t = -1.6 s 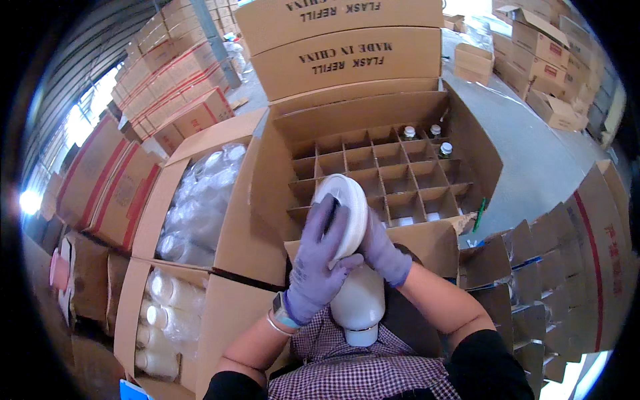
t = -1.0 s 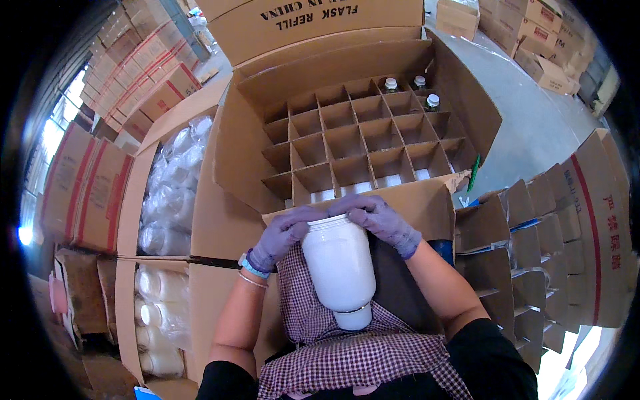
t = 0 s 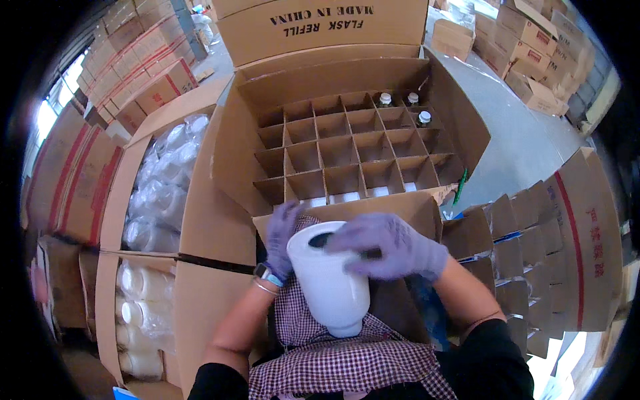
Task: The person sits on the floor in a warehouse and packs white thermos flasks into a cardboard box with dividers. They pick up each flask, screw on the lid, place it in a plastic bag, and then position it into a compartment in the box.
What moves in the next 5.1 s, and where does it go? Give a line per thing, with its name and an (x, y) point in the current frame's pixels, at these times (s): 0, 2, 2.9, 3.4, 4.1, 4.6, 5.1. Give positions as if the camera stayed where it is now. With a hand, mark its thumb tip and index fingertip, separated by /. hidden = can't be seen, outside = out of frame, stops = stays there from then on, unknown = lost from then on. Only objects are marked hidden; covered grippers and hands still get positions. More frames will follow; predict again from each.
white thermos flask with handle: (333, 282) (345, 333) (320, 281) (330, 266) (338, 275) stops
white flask base with black center: (322, 240) (377, 328) (330, 224) (327, 225) hidden hidden hidden
clear plastic bag: hidden hidden (146, 229) (161, 194) (262, 150) (312, 127) (300, 148)
left hand: (309, 231)/(301, 209) (326, 337)/(339, 292) (337, 314)/(338, 280) (140, 176)/(146, 169) unknown
right hand: (352, 276)/(334, 255) (397, 328)/(382, 314) (346, 224)/(343, 220) (358, 233)/(350, 219) outside (339, 184)/(348, 155) (344, 195)/(347, 185)

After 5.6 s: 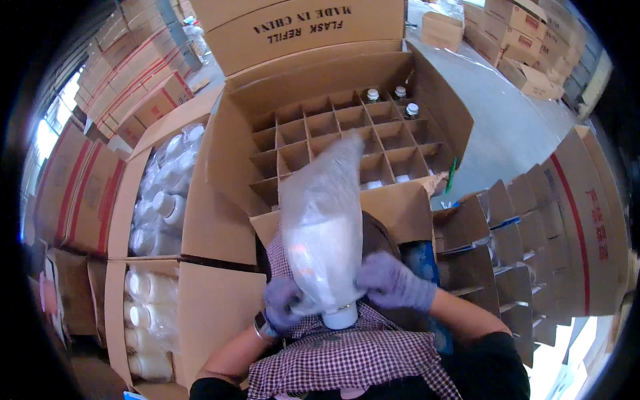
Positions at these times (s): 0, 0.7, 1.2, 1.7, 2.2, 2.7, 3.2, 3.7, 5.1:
white thermos flask with handle: (328, 266) (455, 264) (508, 289) hidden hidden hidden hidden hidden hidden
white thermos flask with handle: (176, 212) hidden hidden (185, 211) (179, 215) (182, 214) (176, 213) (176, 226) (375, 267)
white flask cup cap: (164, 203) hidden hidden (169, 200) (148, 187) (161, 198) (152, 198) (169, 209) (288, 178)
clear plastic bag: (322, 225) (491, 279) (516, 285) hidden hidden hidden hidden hidden hidden
left hand: (312, 300)/(305, 287) (436, 349)/(464, 324) (256, 256)/(262, 243) (168, 205)/(158, 202) (158, 187)/(135, 188) (170, 197)/(148, 197) (162, 199)/(140, 199) (169, 199)/(161, 192) (297, 207)/(276, 160)
right hand: (369, 291)/(362, 284) (454, 302)/(476, 272) (511, 301)/(527, 290) (510, 251)/(513, 249) (488, 228)/(492, 218) (451, 236)/(452, 222) (439, 224)/(438, 208) (410, 243)/(408, 224) (432, 261)/(431, 248)

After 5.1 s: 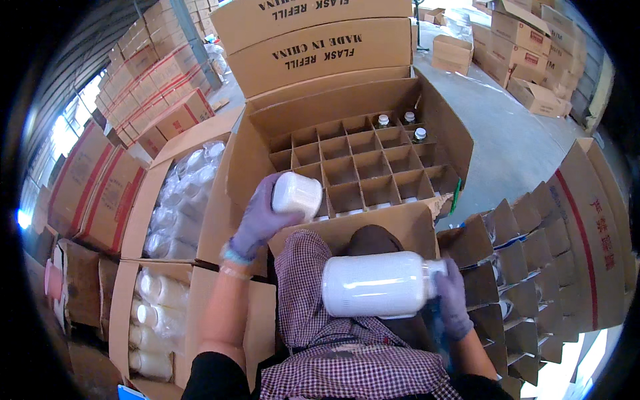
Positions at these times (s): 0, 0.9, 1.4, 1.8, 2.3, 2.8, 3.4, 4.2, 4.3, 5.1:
white thermos flask with handle: (378, 284) (343, 250) (417, 256) (490, 249) (481, 273) (466, 237) (346, 299) (286, 312) (282, 314) (256, 294)
white flask base with black center: hidden (279, 245) (322, 213) (343, 196) stops
silver glass flask liner with white stopper: (419, 136) (419, 136) (419, 136) (419, 136) (410, 136) (381, 144) (306, 323) (311, 308) (311, 310) (272, 290)
left hand: (304, 222)/(287, 179) (270, 234)/(304, 222) (333, 216)/(314, 186) (364, 176)/(346, 149) (418, 139)/(412, 130) (367, 156)/(336, 78) (297, 339)/(290, 309) (281, 306)/(283, 275) (272, 309)/(277, 280) (220, 311)/(238, 297)
right hand: (431, 276)/(430, 265) (419, 283)/(423, 243) (474, 264)/(475, 234) (522, 273)/(511, 263) (510, 273)/(497, 270) (524, 248)/(506, 231) (383, 258)/(379, 251) (297, 344)/(298, 271) (296, 347)/(297, 277) (293, 207)/(281, 189)

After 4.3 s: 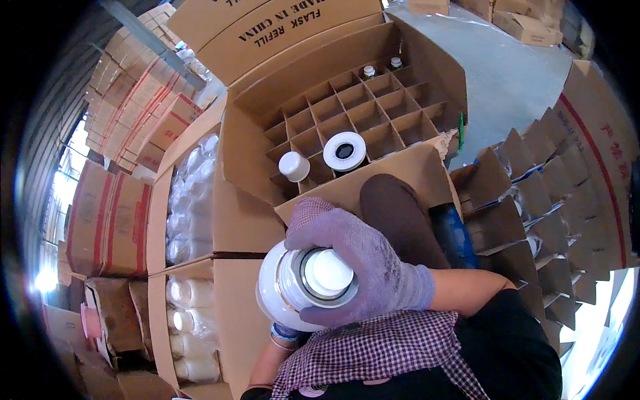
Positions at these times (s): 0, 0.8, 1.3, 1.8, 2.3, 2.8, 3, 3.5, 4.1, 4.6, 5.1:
white thermos flask with handle: (295, 283) (277, 270) (256, 247) (272, 250) (335, 227) (335, 227) (335, 227) (335, 227) (333, 228) (332, 237) (345, 233)
white flask base with black center: (344, 152) (344, 152) (344, 152) (344, 152) (345, 147) (287, 168) (284, 167) (287, 166) (325, 193) (326, 208) (324, 189)
white flask cup cap: (294, 166) (289, 165) (272, 220) (340, 249) (349, 272) (349, 272) (349, 272) (349, 272) (350, 271) (353, 276) (361, 282)
silver glass flask liner with white stopper: (326, 273) (294, 262) (305, 248) (319, 231) (336, 209) hidden hidden hidden hidden hidden hidden
left hand: (292, 280)/(293, 250) (247, 295)/(263, 277) (236, 281)/(250, 261) (250, 294)/(242, 271) (315, 209)/(317, 191) (258, 190)/(287, 169) (239, 199)/(279, 166) (245, 198)/(281, 169) (302, 207)/(317, 195) (291, 223)/(321, 222) (315, 207)/(308, 195)
right hand: (310, 315)/(295, 239) (299, 175)/(283, 160) (313, 229)/(276, 205) (342, 232)/(345, 245) (352, 159)/(346, 142) (306, 157)/(292, 131) (298, 157)/(289, 130) (311, 153)/(293, 124) (348, 190)/(333, 184) (357, 179)/(338, 203) (346, 189)/(332, 180)

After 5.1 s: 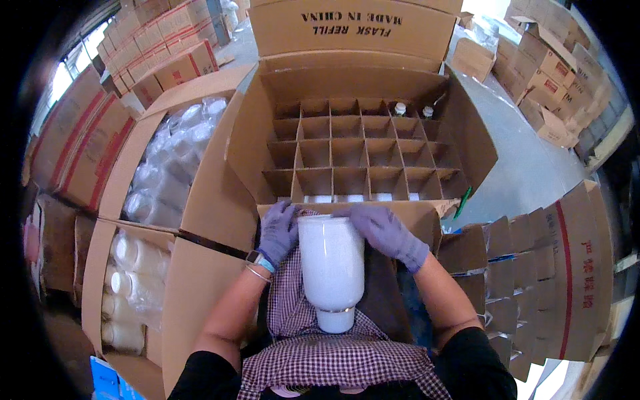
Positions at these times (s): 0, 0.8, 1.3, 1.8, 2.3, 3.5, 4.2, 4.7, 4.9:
white thermos flask with handle: (332, 266) (338, 320) (350, 290) (358, 297) (353, 289) (362, 288) (337, 265) stops
white flask base with black center: (328, 216) (354, 292) (366, 249) (386, 274) (374, 273) (390, 264) (337, 221) stops
thin green tool: (462, 202) (462, 202) (462, 202) (462, 202) (468, 196) (413, 225) (459, 193) (457, 197) (456, 199)
left hand: (298, 221)/(294, 206) (329, 315)/(342, 272) (348, 309)/(325, 265) (345, 321)/(335, 271) (323, 306)/(331, 267) (339, 321)/(320, 270) (195, 160)/(192, 153) (147, 91)/(162, 87) (174, 119)/(178, 114)
right hand: (351, 226)/(340, 210) (350, 296)/(331, 266) (353, 277)/(345, 237) (378, 293)/(355, 253) (461, 200)/(468, 203) (408, 229)/(415, 229) (452, 196)/(462, 188) (439, 183)/(442, 167) (392, 195)/(393, 173)

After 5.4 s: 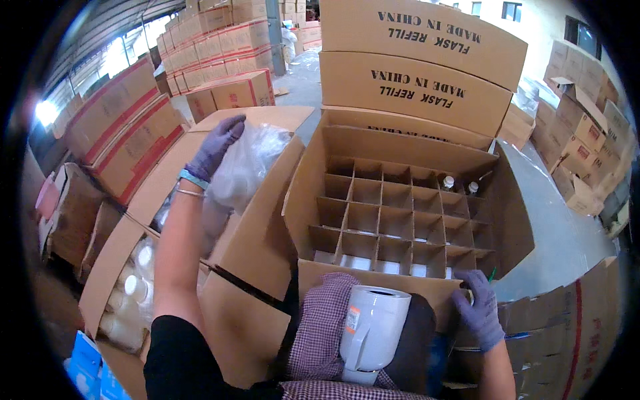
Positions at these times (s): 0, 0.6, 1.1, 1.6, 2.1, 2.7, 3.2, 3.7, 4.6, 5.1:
white thermos flask with handle: (374, 331) (374, 331) (374, 331) (374, 331) (374, 331) (374, 331) (374, 331) (374, 331) (374, 331) (386, 341)
white flask cup cap: (359, 377) (359, 377) (359, 377) (359, 377) (359, 377) (359, 377) (359, 377) (359, 377) (359, 377) (417, 383)
clear plastic bag: (256, 155) (242, 111) (246, 147) (282, 207) (319, 195) (288, 270) (386, 169) (354, 207) (373, 324) (401, 350)
bunch of clear plastic bags: (236, 175) (204, 135) (132, 251) (173, 271) (208, 285) (217, 241) (188, 212) (210, 221) (210, 221) hidden
left hand: (248, 127)/(252, 122) (166, 87)/(177, 80) (52, 230)/(43, 184) (89, 275)/(66, 248) (185, 290)/(186, 272) (223, 277)/(174, 199) (171, 209)/(156, 181) (345, 239)/(341, 217) (323, 372)/(325, 362) (415, 371)/(422, 362)
right hand: (455, 295)/(460, 276) (428, 298)/(433, 274) (240, 239)/(204, 184) (220, 209)/(216, 195) (271, 210)/(264, 207) (263, 245)/(260, 224) (384, 132)/(378, 132) (364, 208)/(358, 166) (383, 373)/(389, 359) (384, 392)/(423, 360)

